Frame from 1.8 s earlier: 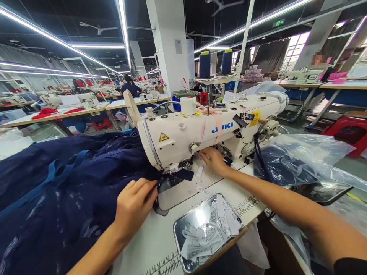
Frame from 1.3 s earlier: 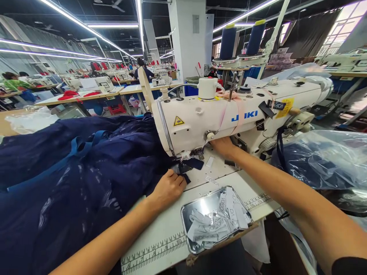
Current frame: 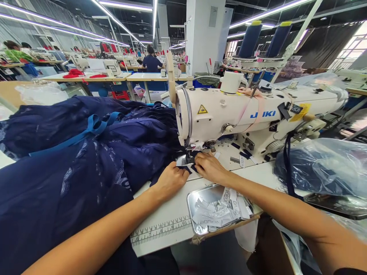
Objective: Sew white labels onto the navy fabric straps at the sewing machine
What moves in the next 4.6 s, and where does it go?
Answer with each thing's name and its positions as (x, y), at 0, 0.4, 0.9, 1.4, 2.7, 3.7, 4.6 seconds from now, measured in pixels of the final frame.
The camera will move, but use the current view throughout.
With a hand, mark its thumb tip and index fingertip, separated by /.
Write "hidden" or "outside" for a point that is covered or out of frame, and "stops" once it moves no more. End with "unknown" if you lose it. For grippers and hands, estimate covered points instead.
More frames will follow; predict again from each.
navy garment with strap: (183, 169) (185, 167) (185, 168) (183, 172) (187, 162) (180, 158) (185, 157)
left hand: (183, 172)/(181, 179) (186, 171)/(187, 172) (186, 173)/(186, 176) (184, 181)/(182, 182) (188, 170)/(191, 171) (172, 163)/(178, 162) (188, 163)/(187, 165)
right hand: (197, 165)/(197, 169) (194, 165)/(198, 171) (194, 168)/(192, 172) (200, 170)/(191, 168) (201, 160)/(191, 160) (196, 168)/(192, 162) (197, 164)/(190, 166)

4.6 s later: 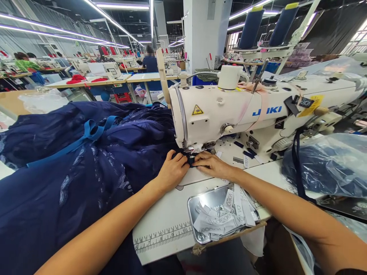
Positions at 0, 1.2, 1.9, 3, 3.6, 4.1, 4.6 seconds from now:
navy garment with strap: (185, 160) (183, 157) (181, 155) (176, 149) (176, 149) (173, 147) (173, 147)
left hand: (187, 166)/(187, 168) (180, 168)/(188, 167) (177, 162)/(186, 160) (179, 160)/(182, 156) stops
right hand: (197, 166)/(191, 168) (197, 168)/(191, 165) (195, 169)/(190, 158) (206, 166)/(196, 162) (202, 167)/(196, 166) (200, 166)/(194, 164) (203, 161)/(196, 160)

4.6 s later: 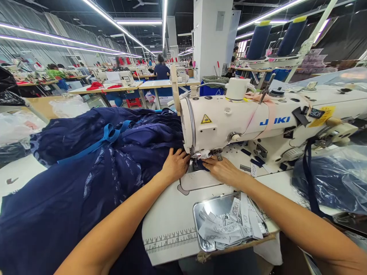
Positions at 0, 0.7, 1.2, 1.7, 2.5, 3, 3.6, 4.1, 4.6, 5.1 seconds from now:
navy garment with strap: (180, 151) (182, 153) (176, 151) (165, 160) (146, 161) (163, 152) hidden hidden hidden hidden
navy garment with strap: hidden hidden hidden hidden hidden hidden (158, 167) (148, 188) (158, 214) (149, 225)
navy fabric scrap: (200, 164) (204, 164) (207, 163) (209, 161) stops
left hand: (187, 162)/(190, 159) (187, 163)/(191, 161) (188, 162)/(188, 158) (131, 183)/(138, 179) (97, 203)/(95, 217) unknown

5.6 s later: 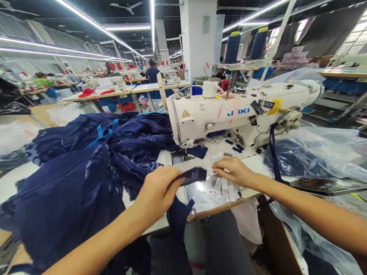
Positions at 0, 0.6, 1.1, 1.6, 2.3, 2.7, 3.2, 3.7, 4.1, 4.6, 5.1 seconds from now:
navy garment with strap: (182, 177) (181, 161) (180, 169) (178, 172) (168, 148) (183, 159) (182, 165) (180, 167) (181, 166) (184, 163) (185, 164)
white label: (211, 173) (215, 167) (187, 163) (184, 163) (173, 145) hidden hidden hidden hidden (184, 161) (185, 161)
small navy fabric tab: hidden hidden hidden hidden hidden hidden (224, 141) (196, 163) (193, 164) (191, 164) (190, 164)
left hand: (183, 176)/(185, 182) (185, 160)/(185, 163) (190, 160)/(191, 161) (187, 162)/(186, 162) (169, 151)/(172, 152) (188, 162)/(188, 166) (186, 168)/(184, 170) (182, 169)/(182, 173) (183, 167)/(182, 171) (185, 166)/(185, 166) (186, 167)/(187, 167)
right hand: (214, 169)/(212, 172) (214, 160)/(214, 162) (190, 155)/(191, 157) (184, 156)/(185, 158) (214, 166)/(211, 167) (217, 138)/(212, 138) (223, 144)/(222, 147) (198, 160)/(196, 159) (195, 163)/(196, 167) (192, 161)/(196, 165) (192, 162)/(193, 166)

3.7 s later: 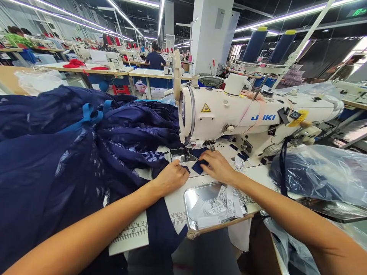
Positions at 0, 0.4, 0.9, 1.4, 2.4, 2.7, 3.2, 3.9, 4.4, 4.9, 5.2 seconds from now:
navy garment with strap: (181, 169) (182, 169) (186, 165) (187, 166) (187, 166) (186, 166) (185, 163) (185, 158) (186, 156) (184, 155) (181, 155)
navy fabric scrap: (198, 154) (198, 154) (198, 154) (198, 154) (198, 154) (201, 155) (198, 155) (192, 159) (193, 157) (193, 156) (190, 156)
small navy fabric tab: (199, 167) (196, 167) (193, 166) (193, 167) (191, 167) (191, 168) (189, 164) hidden hidden hidden hidden
left hand: (184, 172)/(182, 176) (185, 170)/(183, 174) (189, 169)/(188, 169) (189, 170)/(189, 169) (183, 180)/(192, 176) (183, 180)/(191, 178) (184, 174)/(185, 176) (187, 170)/(189, 170) (188, 166)/(189, 167) (193, 165)/(192, 164) (178, 163)/(185, 160)
right hand: (202, 164)/(199, 162) (198, 166)/(199, 171) (195, 164)/(199, 169) (195, 164)/(196, 170) (198, 165)/(188, 168) (196, 167)/(187, 170) (199, 165)/(190, 164) (198, 160)/(190, 158) (199, 157)/(189, 157) (199, 156)/(189, 155) (197, 159)/(191, 156)

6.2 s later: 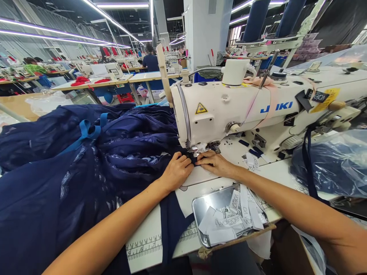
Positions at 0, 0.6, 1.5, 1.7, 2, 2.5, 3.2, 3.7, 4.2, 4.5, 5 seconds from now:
navy garment with strap: (188, 158) (185, 159) (184, 156) (184, 154) (184, 154) (177, 150) (175, 148) (174, 146) (165, 151) stops
navy garment with strap: (173, 222) (173, 222) (173, 222) (173, 222) (173, 222) (173, 222) (173, 222) (173, 222) (173, 222) (170, 213) (211, 190)
navy fabric scrap: (195, 160) (195, 159) (194, 157) (194, 157) (197, 159) (198, 159) (199, 161) (198, 162) (197, 159) (201, 157) (213, 159)
left hand: (192, 166)/(190, 169) (183, 171)/(193, 168) (180, 169)/(191, 165) (179, 167)/(191, 163) (181, 164)/(189, 160) (182, 161)/(186, 155) (183, 158)/(187, 154) (184, 155)/(186, 153) (176, 174)/(180, 176) (158, 225)/(165, 228) (207, 178)/(206, 177)
right hand: (201, 164)/(194, 167) (202, 166)/(195, 167) (197, 170)/(193, 163) (197, 171)/(193, 161) (198, 168)/(194, 156) (202, 172)/(205, 167) (200, 172)/(202, 168) (196, 172)/(198, 166) (208, 160)/(204, 156) (208, 160)/(204, 156) (233, 180)/(233, 185)

